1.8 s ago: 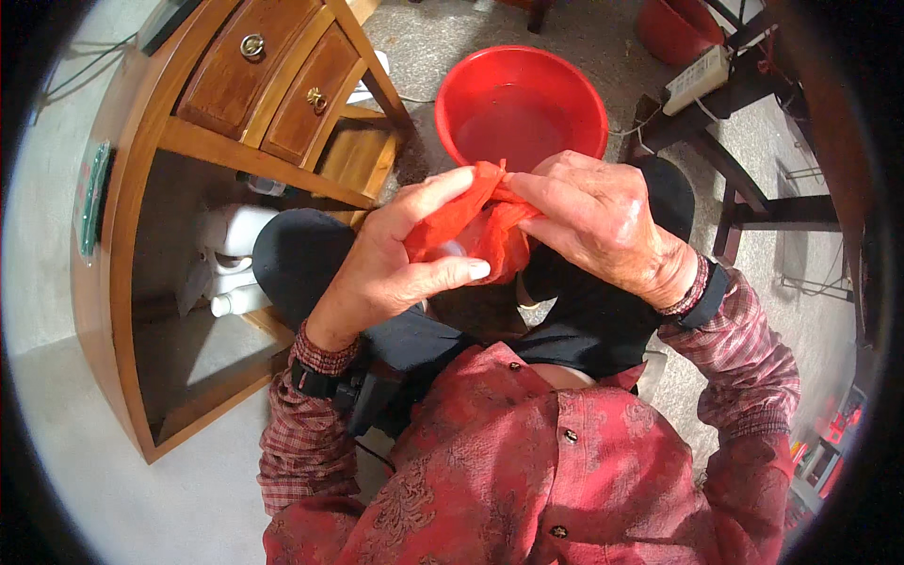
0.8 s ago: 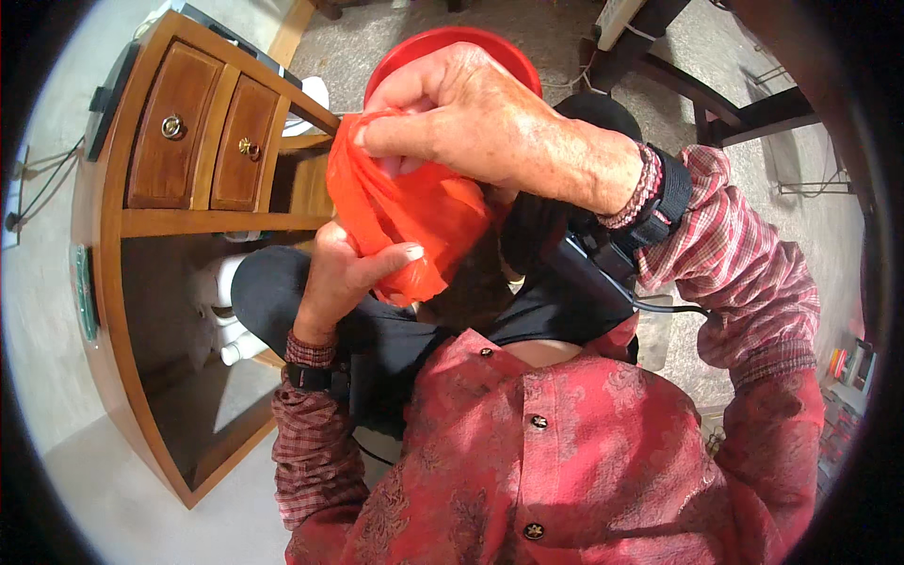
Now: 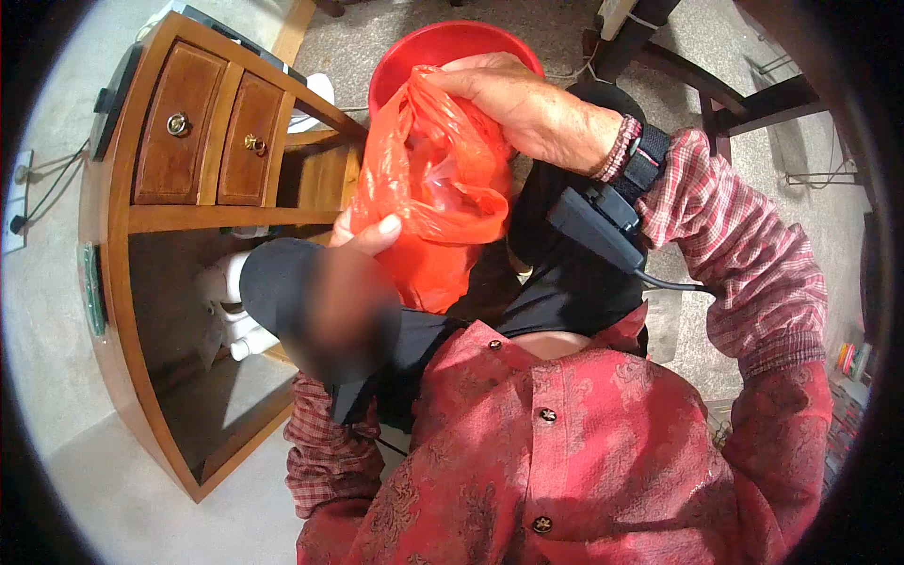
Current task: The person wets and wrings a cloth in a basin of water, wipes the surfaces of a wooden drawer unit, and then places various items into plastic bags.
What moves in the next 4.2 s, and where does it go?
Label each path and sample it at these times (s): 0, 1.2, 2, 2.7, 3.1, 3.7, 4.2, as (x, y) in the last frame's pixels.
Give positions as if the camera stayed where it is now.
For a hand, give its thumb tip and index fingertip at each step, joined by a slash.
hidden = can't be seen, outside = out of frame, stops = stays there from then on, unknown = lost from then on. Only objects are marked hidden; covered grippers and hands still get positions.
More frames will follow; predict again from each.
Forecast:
red plastic bag: (429, 198) (417, 259) (426, 232) (430, 240) (415, 233) (389, 234) (438, 248)
left hand: (373, 223)/(398, 183) (518, 239)/(509, 215) (456, 199)/(471, 179) (476, 211)/(469, 187) (493, 236)/(490, 185) (457, 218)/(451, 218) (444, 221)/(439, 183)
right hand: (420, 78)/(411, 94) (435, 234)/(409, 197) (492, 216)/(474, 204) (493, 249)/(468, 225) (470, 148)/(449, 144) (480, 212)/(482, 233) (486, 240)/(447, 205)

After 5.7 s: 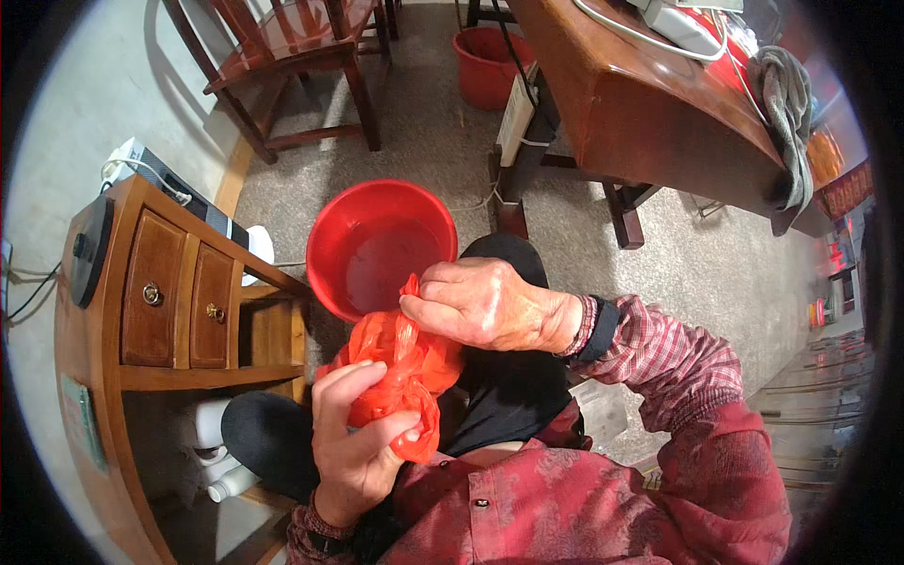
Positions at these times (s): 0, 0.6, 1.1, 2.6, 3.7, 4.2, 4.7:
red plastic bag: (395, 370) (390, 386) (354, 351) (371, 372) (368, 381) (377, 391) (365, 382)
left hand: (411, 430)/(411, 415) (393, 515)/(387, 500) (351, 388)/(371, 382) (385, 387)/(381, 383) (432, 404)/(415, 391) (404, 395)/(413, 386) (407, 422)/(408, 407)
right hand: (439, 318)/(414, 300) (462, 306)/(448, 293) (413, 373)/(394, 355) (432, 369)/(428, 374) (398, 409)/(384, 389) (428, 390)/(428, 401) (426, 388)/(410, 368)

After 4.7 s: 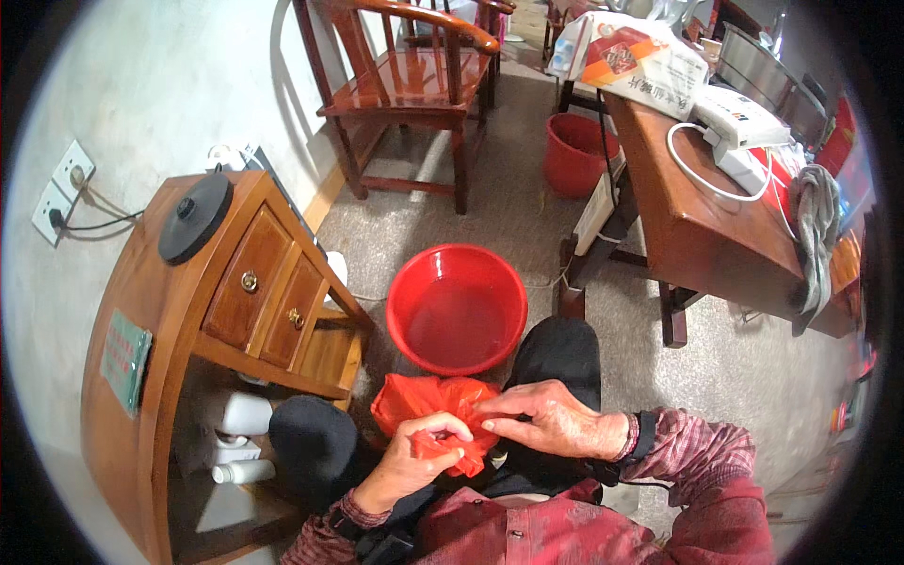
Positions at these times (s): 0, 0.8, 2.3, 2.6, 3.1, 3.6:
red plastic bag: (438, 412) (457, 414) (427, 396) (427, 397) (438, 404) (410, 402)
left hand: (463, 455)/(468, 442) (466, 433)/(463, 420) (474, 434)/(471, 401) (470, 423)/(463, 405) (444, 437)/(439, 378) (398, 434)/(386, 406)
right hand: (492, 427)/(481, 409) (487, 432)/(477, 444) (481, 422)/(483, 429) (480, 432)/(480, 439) (481, 417)/(471, 422) (643, 525)/(591, 544)

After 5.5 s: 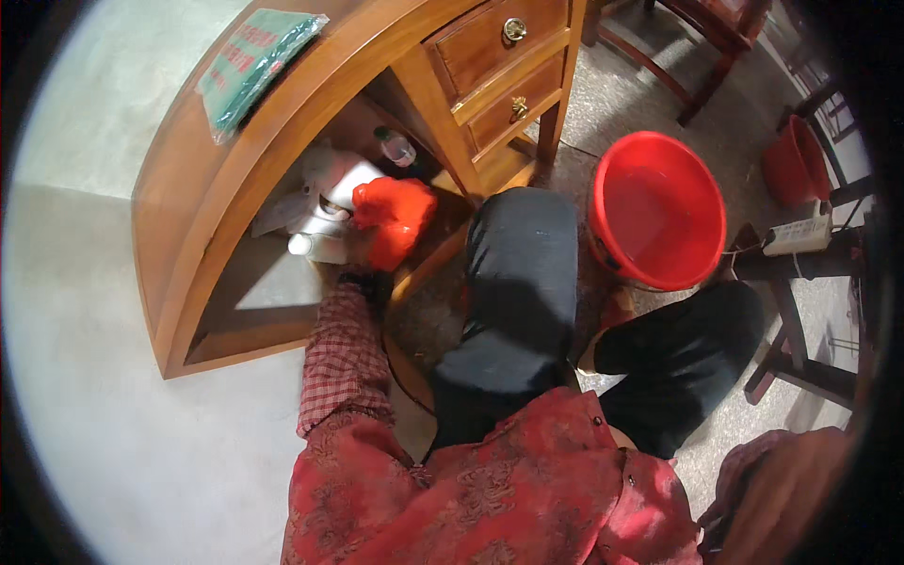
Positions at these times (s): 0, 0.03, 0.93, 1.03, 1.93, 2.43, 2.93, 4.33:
red plastic bag: (394, 219) (395, 219) (394, 213) (393, 212) (390, 209) (374, 216) (388, 208) (388, 208)
left hand: (364, 222)/(363, 223) (366, 224)/(365, 224) (371, 235)/(364, 234) (370, 241)/(363, 240) (393, 218)/(390, 215) (353, 241)/(362, 246) (397, 249)/(402, 252) (576, 221)/(565, 209)

